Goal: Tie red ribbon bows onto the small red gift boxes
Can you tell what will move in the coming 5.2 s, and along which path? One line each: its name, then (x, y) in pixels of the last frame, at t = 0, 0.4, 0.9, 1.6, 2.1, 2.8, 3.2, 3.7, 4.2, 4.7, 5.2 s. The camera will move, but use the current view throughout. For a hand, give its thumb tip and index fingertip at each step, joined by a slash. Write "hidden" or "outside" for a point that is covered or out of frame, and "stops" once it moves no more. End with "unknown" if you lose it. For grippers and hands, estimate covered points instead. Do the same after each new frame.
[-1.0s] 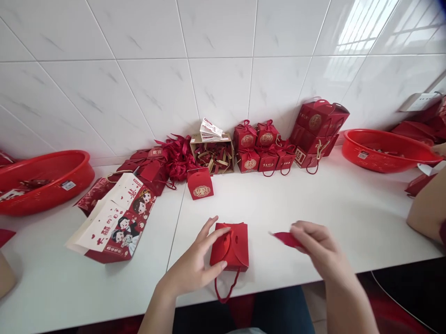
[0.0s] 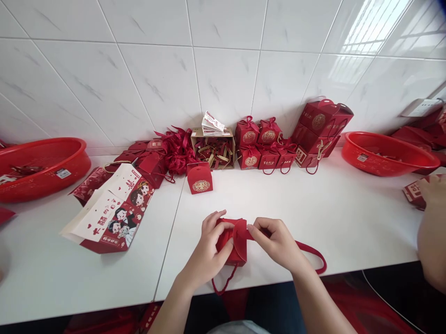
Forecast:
small red gift box with cord handle: (233, 242) (232, 242) (233, 243) (232, 243) (228, 243) (223, 249) (224, 250) (224, 249) (229, 245) (232, 245) (233, 245)
red satin ribbon: (307, 248) (305, 247) (303, 247) (297, 246) (284, 243) (267, 252) (268, 252) (269, 252) (219, 234) (233, 235) (233, 236)
left hand: (231, 237)/(236, 231) (229, 237)/(235, 231) (230, 236)/(235, 236) (226, 236)/(232, 239) (220, 246)/(216, 232) (201, 239)/(198, 234) (202, 241)/(198, 234) (205, 233)/(207, 241) (163, 247)/(166, 250) (219, 227)/(217, 236) (218, 237)/(214, 245)
right hand: (249, 226)/(263, 241) (246, 232)/(260, 246) (244, 231)/(255, 244) (247, 231)/(236, 219) (319, 246)/(312, 242) (215, 233)/(206, 236) (214, 234)/(205, 238) (214, 238)/(207, 240) (249, 234)/(248, 227) (248, 237)/(251, 238) (249, 230)/(260, 242)

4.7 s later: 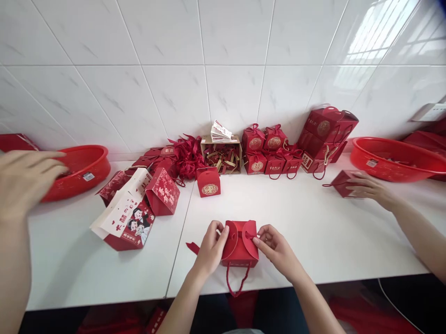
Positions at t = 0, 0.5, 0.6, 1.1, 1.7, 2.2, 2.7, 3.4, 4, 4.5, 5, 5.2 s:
red satin ribbon: (241, 235) (241, 235) (241, 234) (240, 237) (239, 242) (240, 240) (239, 239) (244, 239) (243, 241) (253, 207) (249, 214) (245, 222)
left hand: (228, 227)/(226, 235) (228, 235)/(223, 243) (226, 234)/(224, 239) (224, 235)/(216, 251) (221, 240)/(215, 254) (208, 266)/(212, 261) (178, 239)/(180, 228) (218, 193)/(223, 183) (229, 194)/(232, 184) (247, 218)/(252, 219) (246, 217)/(251, 220) (239, 215)/(243, 226)
right hand: (256, 237)/(258, 238) (257, 230)/(267, 242) (255, 230)/(267, 239) (254, 234)/(263, 243) (256, 237)/(267, 244) (267, 255)/(264, 262) (296, 231)/(291, 228) (277, 196)/(267, 198) (271, 197)/(260, 196) (260, 198)/(254, 196) (257, 216)/(246, 218) (260, 222)/(243, 227)

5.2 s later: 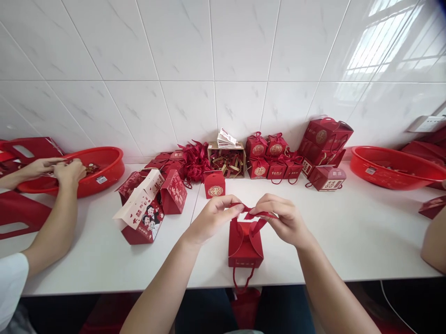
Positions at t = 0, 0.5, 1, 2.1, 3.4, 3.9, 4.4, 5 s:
small red gift box with cord handle: (245, 245) (245, 245) (245, 245) (245, 245) (247, 251) (250, 252) (250, 253) (252, 248)
red satin ribbon: (249, 213) (250, 205) (244, 237) (245, 236) (249, 245) stops
left hand: (245, 205)/(248, 215) (234, 217)/(240, 209) (188, 251)/(187, 252) (220, 227)/(219, 232) (243, 249)/(254, 254) (243, 251)/(251, 252) (241, 245)/(239, 247) (239, 236)/(231, 245)
right hand: (262, 211)/(248, 215) (274, 214)/(263, 210) (305, 238)/(306, 231) (270, 236)/(279, 246) (257, 253)/(260, 256) (257, 254)/(261, 255) (264, 252)/(265, 255) (271, 241)/(269, 242)

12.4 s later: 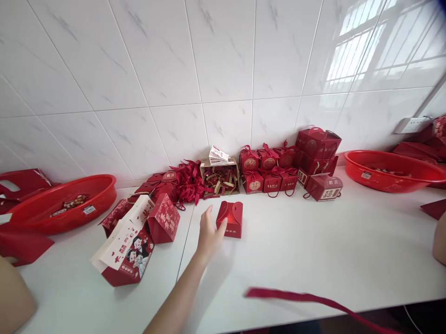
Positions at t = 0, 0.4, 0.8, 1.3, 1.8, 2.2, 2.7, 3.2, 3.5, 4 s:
small red gift box with gold emblem: (230, 220) (236, 243) (238, 273) (241, 270) (237, 273) (236, 280) (233, 276) (234, 286) (236, 287) (238, 288)
red satin ribbon: hidden (340, 297) (276, 321) (273, 317) (255, 305) (255, 299) (250, 292) (253, 309) (255, 314) (257, 312)
left hand: (224, 221)/(214, 208) (229, 233)/(230, 222) (229, 268)/(237, 253) (233, 262)/(241, 267) (233, 257)/(239, 258) (231, 254)/(235, 250) (215, 256)/(216, 254) (209, 259)/(209, 254) (212, 264)/(211, 258) (213, 268)/(213, 257)

